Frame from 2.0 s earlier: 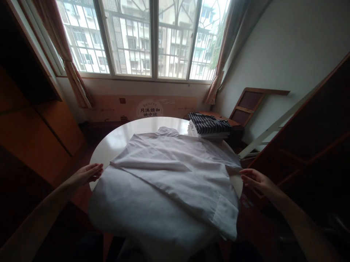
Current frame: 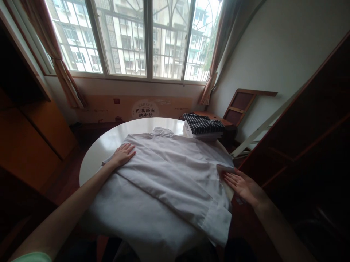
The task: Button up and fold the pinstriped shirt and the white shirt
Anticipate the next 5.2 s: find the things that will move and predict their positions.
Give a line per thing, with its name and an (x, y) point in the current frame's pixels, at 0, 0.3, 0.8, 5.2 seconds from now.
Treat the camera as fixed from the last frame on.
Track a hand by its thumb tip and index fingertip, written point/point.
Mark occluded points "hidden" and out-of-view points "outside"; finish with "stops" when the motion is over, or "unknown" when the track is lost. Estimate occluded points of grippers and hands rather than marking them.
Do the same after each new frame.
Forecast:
right hand: (233, 170)/(230, 170) (230, 156)/(231, 160) (185, 169)/(182, 167) (206, 154)/(204, 155)

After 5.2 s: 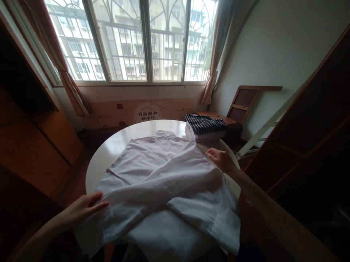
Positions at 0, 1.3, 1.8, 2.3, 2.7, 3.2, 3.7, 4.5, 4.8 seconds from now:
white long-sleeved shirt: (164, 186) (156, 183) (154, 181) (154, 182) (153, 181) (153, 182) stops
right hand: (208, 154)/(207, 155) (218, 186)/(225, 190) (211, 180)/(216, 186) (217, 184)/(219, 190) (224, 187)/(229, 196) (223, 190)/(224, 185) (228, 188)/(237, 197) (230, 191)/(236, 199) (223, 185)/(226, 181)

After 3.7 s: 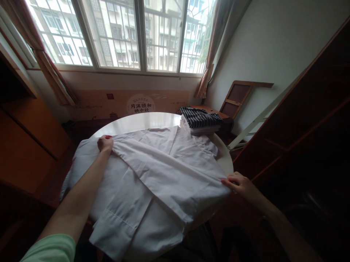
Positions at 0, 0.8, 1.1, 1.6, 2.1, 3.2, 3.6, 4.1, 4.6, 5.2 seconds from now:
right hand: (222, 181)/(229, 190) (224, 184)/(229, 191) (217, 179)/(220, 175) (188, 191)/(184, 173) (176, 228)/(175, 218) (189, 230)/(180, 229) (191, 234)/(182, 235) (190, 239)/(182, 239) (184, 204)/(178, 198) (204, 185)/(201, 171)

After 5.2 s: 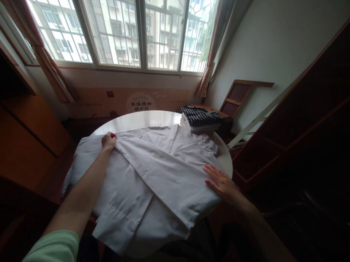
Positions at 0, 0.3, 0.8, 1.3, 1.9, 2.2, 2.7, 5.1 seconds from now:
white long-sleeved shirt: (148, 175) (148, 175) (151, 174) (150, 175) (150, 175) (150, 175) (150, 175) (145, 163)
left hand: (116, 138)/(116, 137) (118, 137)/(118, 136) (130, 134)/(132, 130) (163, 170)/(165, 158) (140, 140)/(139, 136) (140, 148)/(140, 141) (148, 172)/(149, 160) (40, 166)/(43, 172)
right hand: (204, 182)/(201, 169) (206, 185)/(203, 171) (200, 192)/(196, 177) (182, 191)/(176, 176) (182, 191)/(176, 176) (183, 192)/(177, 175) (185, 197)/(180, 180) (217, 160)/(216, 158)

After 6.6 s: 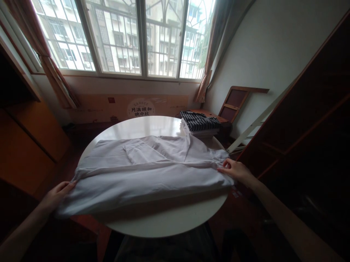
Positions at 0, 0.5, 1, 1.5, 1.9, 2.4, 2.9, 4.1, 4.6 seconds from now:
white long-sleeved shirt: (151, 170) (151, 170) (163, 166) stops
left hand: (79, 176)/(76, 188) (76, 172)/(72, 182) (97, 160)/(95, 161) (92, 165)/(88, 168) (93, 165)/(90, 168) (116, 163)/(119, 156) (167, 178)/(169, 166) (111, 160)/(109, 153) (108, 163)/(106, 155)
right hand: (217, 168)/(223, 168) (206, 152)/(210, 153) (223, 159)/(227, 162) (216, 169)/(223, 174) (217, 171)/(224, 176) (209, 161)/(205, 161) (167, 177)/(165, 163) (204, 188)/(204, 172) (210, 190)/(211, 174)

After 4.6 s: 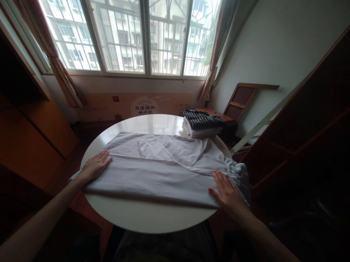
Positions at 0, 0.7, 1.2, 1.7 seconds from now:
white long-sleeved shirt: (162, 164) (159, 171) (156, 170) (156, 169)
left hand: (110, 159)/(109, 152) (101, 160)/(97, 154) (129, 141)/(129, 137) (112, 142)/(118, 140)
right hand: (210, 189)/(212, 173) (212, 164)/(211, 162) (175, 145)/(175, 141) (192, 141)/(187, 140)

